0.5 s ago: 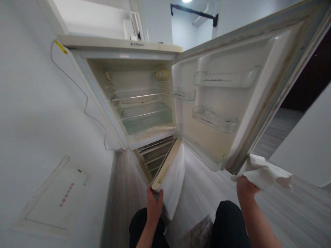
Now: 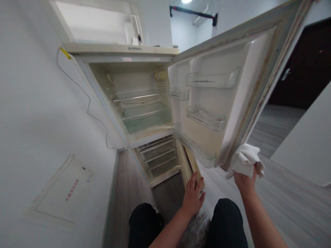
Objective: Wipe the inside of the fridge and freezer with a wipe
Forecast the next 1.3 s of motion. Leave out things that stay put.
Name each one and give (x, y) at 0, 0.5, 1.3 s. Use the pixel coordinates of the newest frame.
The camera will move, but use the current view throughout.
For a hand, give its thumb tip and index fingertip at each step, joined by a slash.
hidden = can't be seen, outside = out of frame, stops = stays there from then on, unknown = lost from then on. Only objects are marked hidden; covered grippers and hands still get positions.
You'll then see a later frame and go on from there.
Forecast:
white wipe: (245, 160) (250, 146) (228, 180)
large white fridge door: (217, 103) (222, 100) (226, 96)
small white freezer door: (188, 167) (198, 167) (203, 170)
left hand: (202, 195)/(203, 180) (219, 196)/(225, 176) (178, 242)/(181, 232)
right hand: (234, 164)/(236, 159) (244, 145)/(249, 139) (227, 176)/(226, 176)

